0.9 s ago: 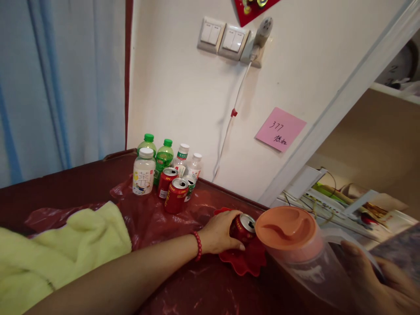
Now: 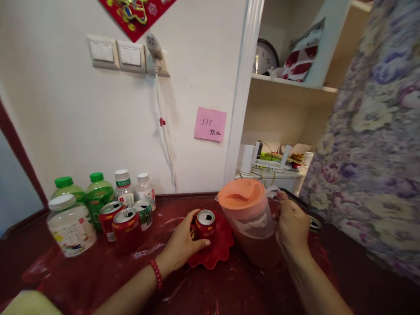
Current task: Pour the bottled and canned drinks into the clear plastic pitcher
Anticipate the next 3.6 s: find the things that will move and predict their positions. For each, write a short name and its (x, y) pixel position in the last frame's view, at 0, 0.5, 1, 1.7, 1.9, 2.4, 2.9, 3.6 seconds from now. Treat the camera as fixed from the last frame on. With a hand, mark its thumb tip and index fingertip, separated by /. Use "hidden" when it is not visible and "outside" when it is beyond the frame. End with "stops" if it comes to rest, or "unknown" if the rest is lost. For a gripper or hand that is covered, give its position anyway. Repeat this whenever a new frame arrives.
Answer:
clear plastic pitcher with orange lid: (250, 223) (257, 217) (251, 215) (259, 215) (264, 216) stops
red drink can with yellow lettering: (205, 227) (207, 224) (205, 223) (207, 225) (207, 225) (209, 230) (199, 227) (266, 268)
left hand: (210, 241)/(205, 211) (210, 238)/(205, 213) (208, 231)/(202, 211) (211, 233)/(204, 211) (211, 234)/(204, 213) (196, 202)/(185, 188) (171, 180)/(162, 169) (168, 180)/(160, 168)
right hand: (281, 191)/(281, 213) (293, 192)/(288, 214) (285, 200)/(276, 206) (291, 200)/(288, 201) (305, 199)/(307, 194) (219, 217)/(222, 211) (195, 243)/(200, 209) (261, 294)/(256, 245)

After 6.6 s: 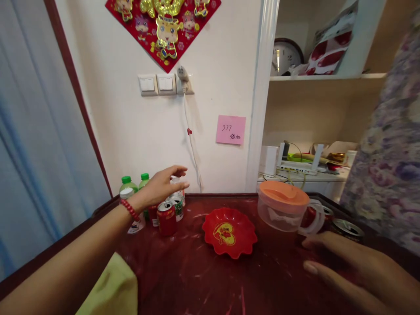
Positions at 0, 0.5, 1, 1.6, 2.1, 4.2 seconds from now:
clear plastic pitcher with orange lid: (281, 217) (281, 217) (281, 217) (278, 213) (276, 213) (265, 217)
red drink can with yellow lettering: (167, 219) (168, 215) (220, 211) (224, 214) (223, 217) (226, 219)
left hand: (190, 183)/(189, 171) (162, 222)/(172, 205) (218, 214)/(219, 194) (227, 218)/(223, 199) (226, 225)/(224, 204) (230, 234)/(228, 209)

